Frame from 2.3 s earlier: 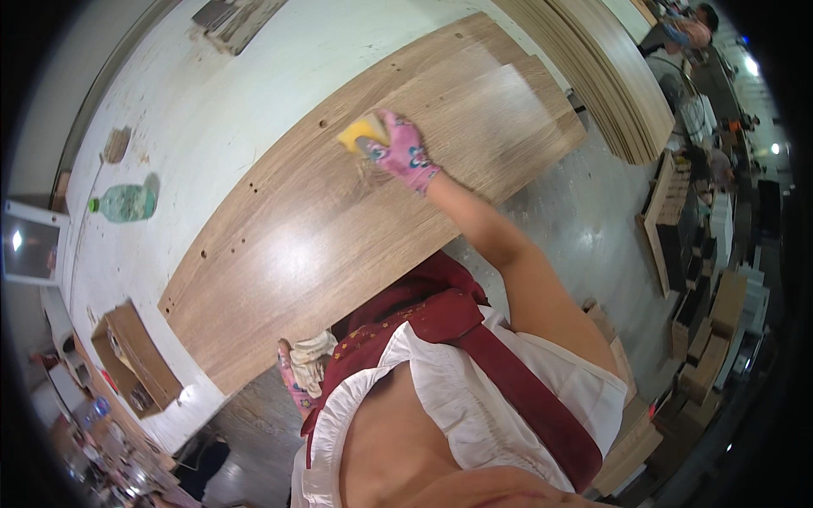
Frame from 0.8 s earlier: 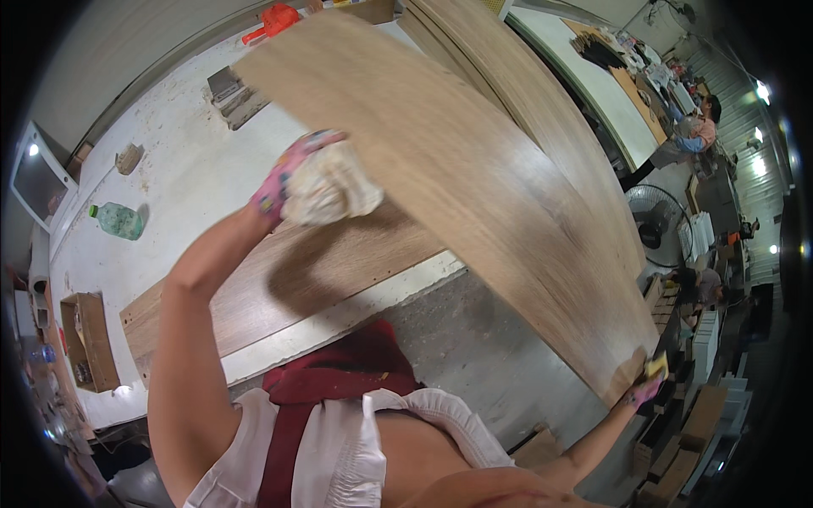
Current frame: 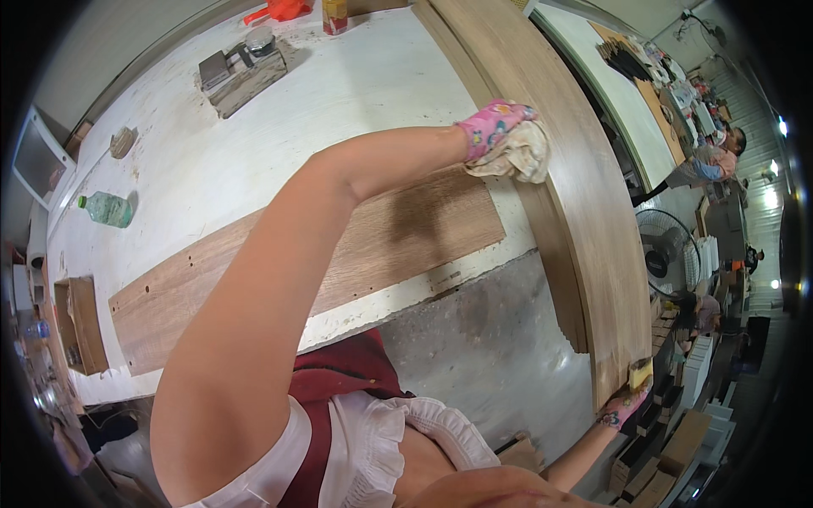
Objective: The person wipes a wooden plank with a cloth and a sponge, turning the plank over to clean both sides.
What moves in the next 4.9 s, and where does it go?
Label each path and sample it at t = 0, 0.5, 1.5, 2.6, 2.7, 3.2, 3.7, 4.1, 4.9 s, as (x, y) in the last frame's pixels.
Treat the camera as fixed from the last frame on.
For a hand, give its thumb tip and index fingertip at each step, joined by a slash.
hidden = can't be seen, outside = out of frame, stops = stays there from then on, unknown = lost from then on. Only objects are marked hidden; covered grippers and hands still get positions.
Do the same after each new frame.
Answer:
yellow sponge: (640, 373) (643, 319) (174, 284) (108, 281) (114, 281) (197, 220) (356, 187) (495, 155) (527, 262)
stained beige cloth: (514, 152) (536, 199) (167, 302) (175, 341) (175, 344) (220, 291) (242, 299) (231, 302) (225, 294)
long wooden plank: (572, 165) (584, 170) (88, 291) stops
left hand: (536, 117)/(537, 128) (560, 166)/(558, 175) (191, 327)/(175, 307) (186, 322)/(177, 307) (188, 331)/(183, 317) (224, 325)/(229, 301) (231, 328)/(242, 303) (218, 331)/(229, 307) (220, 322)/(225, 299)
right hand: (650, 382)/(646, 368) (652, 324)/(648, 316) (167, 286)/(171, 265) (107, 288)/(111, 274) (115, 289)/(120, 275) (192, 238)/(205, 227) (356, 195)/(368, 190) (490, 157)/(497, 161) (523, 264)/(542, 263)

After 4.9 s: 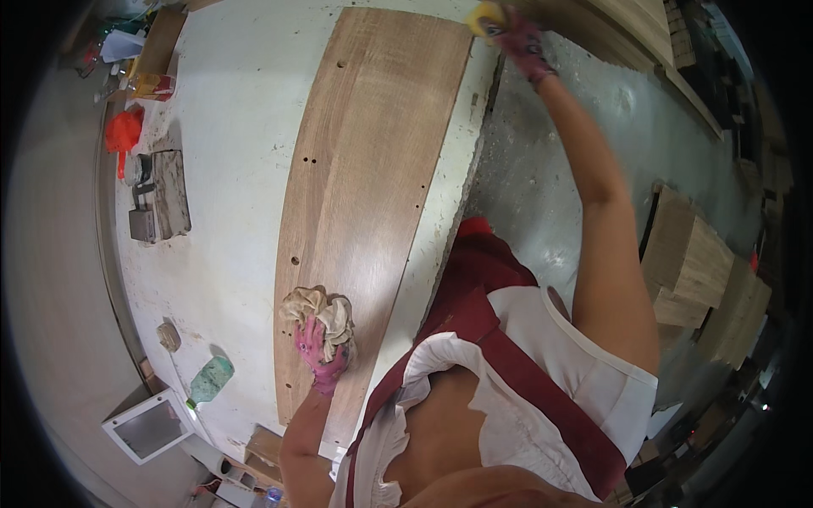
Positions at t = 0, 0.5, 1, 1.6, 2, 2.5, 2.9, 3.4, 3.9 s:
yellow sponge: (485, 19) (415, 213) (465, 22) (385, 343) (413, 217) (391, 324) (360, 421) (364, 449) (356, 351)
stained beige cloth: (320, 317) (316, 317) (315, 316) (321, 309) (283, 365) (283, 385) (302, 398) (296, 391) (286, 400)
left hand: (341, 339)/(323, 321) (333, 333)/(314, 317) (337, 341)/(315, 320) (340, 330)/(323, 308) (289, 370)/(270, 362) (289, 389)/(269, 384) (292, 390)/(270, 385) (302, 393)/(285, 384) (285, 403)/(271, 400)
right hand: (485, 23)/(498, 7) (423, 230)/(415, 194) (472, 15)/(481, 4) (394, 354)/(378, 334) (405, 228)/(420, 198) (390, 335)/(385, 315) (371, 422)/(351, 419) (377, 451)/(352, 447) (353, 359)/(345, 333)

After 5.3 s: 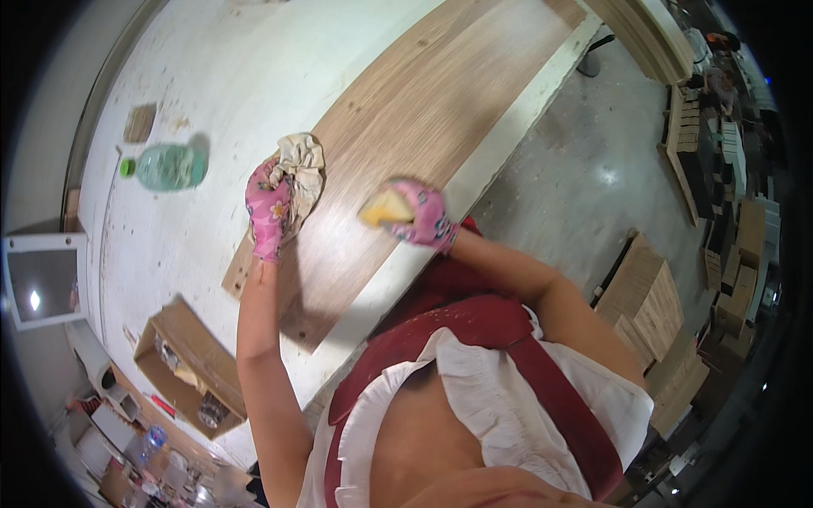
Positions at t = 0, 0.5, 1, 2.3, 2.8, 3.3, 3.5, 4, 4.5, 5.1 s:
yellow sponge: (385, 207) (499, 63) (507, 70) (487, 22) outside outside outside (618, 7) outside (315, 380)
stained beige cloth: (297, 178) (330, 127) outside (292, 180) (239, 304) (230, 329) (200, 356) (280, 398) (321, 310) (372, 186)
wooden plank with drilled holes: (406, 146) (406, 146) (406, 146) (406, 146) (390, 164) (380, 167) (351, 143) (408, 182) (382, 172) (409, 177)
left hand: (282, 180)/(275, 160) (319, 121)/(312, 110) outside (298, 195)/(280, 172) (223, 306)/(225, 306) (213, 333)/(218, 331) (192, 370)/(196, 357) (268, 406)/(256, 395) (317, 339)/(306, 335) (400, 214)/(389, 204)
right hand: (381, 225)/(382, 187) (501, 74)/(502, 46) (512, 84)/(500, 56) (495, 18)/(482, 10) outside outside outside outside outside (326, 372)/(308, 369)

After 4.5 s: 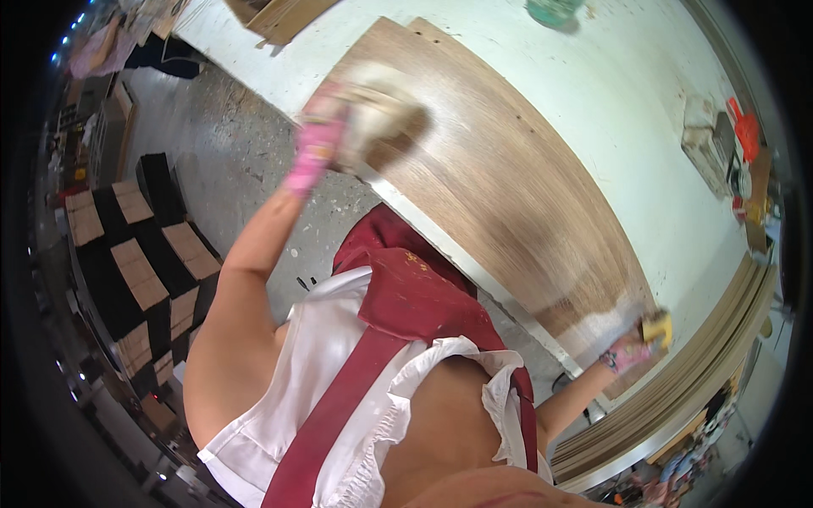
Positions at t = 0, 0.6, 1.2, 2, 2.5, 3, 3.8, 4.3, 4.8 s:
yellow sponge: (657, 330) (293, 107) (397, 2) (511, 122) (599, 215) (651, 333) (581, 397) (540, 339) (587, 385)
stained beige cloth: (375, 117) (495, 181) (441, 196) (436, 212) (518, 237) (524, 233) (530, 235) (533, 233) (530, 228)
wooden plank with drilled holes: (495, 184) (572, 308) stops
left hand: (343, 111)/(346, 98) (465, 205)/(475, 194) (457, 210)/(479, 193) (419, 220)/(453, 223) (500, 235)/(540, 245) (504, 228)/(539, 237) (514, 228)/(549, 238) (520, 225)/(553, 236) (518, 218)/(549, 229)
right hand: (662, 337)/(664, 318) (304, 120)/(307, 99) (392, 0)/outside (497, 132)/(514, 140) (589, 219)/(600, 225) (648, 332)/(647, 335) (583, 397)/(584, 405) (531, 334)/(548, 342) (587, 386)/(588, 395)

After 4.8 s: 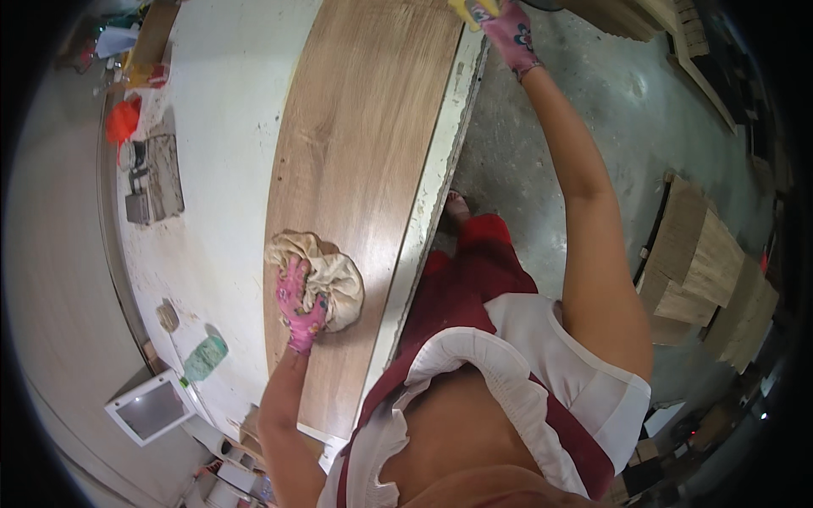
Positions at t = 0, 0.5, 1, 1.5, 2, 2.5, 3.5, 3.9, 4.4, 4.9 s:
yellow sponge: (471, 9) (419, 222) (414, 227) (408, 233) (410, 241) (404, 269) (347, 434) (381, 322) (474, 311) (508, 250)
stained beige cloth: (320, 277) (319, 279) (317, 276) (322, 277) (292, 340) (294, 378) (311, 384) (306, 384) (362, 377) (403, 225)
left hand: (321, 292)/(307, 263) (319, 293)/(306, 264) (318, 290)/(305, 261) (322, 287)/(307, 259) (290, 345)/(273, 333) (294, 383)/(276, 375) (294, 381)/(276, 375) (293, 388)/(278, 380) (368, 386)/(365, 372) (407, 235)/(414, 201)
right hand: (473, 9)/outside (417, 239)/(417, 198) (480, 4)/outside (404, 246)/(403, 212) (399, 254)/(407, 227) (401, 277)/(405, 257) (358, 433)/(342, 431) (377, 331)/(383, 312) (469, 315)/(488, 300) (507, 251)/(524, 237)

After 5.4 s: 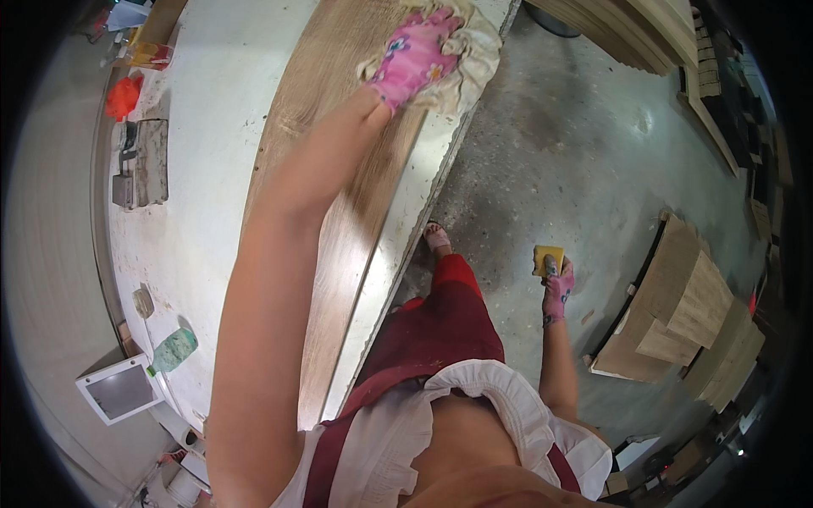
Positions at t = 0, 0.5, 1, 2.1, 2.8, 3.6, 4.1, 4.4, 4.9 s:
yellow sponge: (547, 260) (554, 260) (438, 203) (333, 178) (361, 179) (346, 207) (344, 228) (375, 235) (331, 118)
stained beige cloth: (451, 57) (460, 64) (385, 242) (310, 439) (310, 410) (275, 285) (435, 34) (463, 88) (381, 269)
left hand: (452, 55)/(458, 23) (460, 71)/(478, 56) (387, 254)/(402, 231) (316, 441)/(303, 436) (307, 419)/(293, 413) (269, 289)/(247, 264) (427, 25)/(431, 1) (457, 98)/(484, 65) (380, 284)/(376, 253)
right hand: (549, 257)/(555, 254) (554, 256)/(562, 254) (438, 208)/(451, 172) (327, 187)/(333, 157) (359, 183)/(365, 157) (345, 228)/(352, 182) (345, 253)/(343, 202) (374, 252)/(373, 207) (329, 115)/(322, 90)

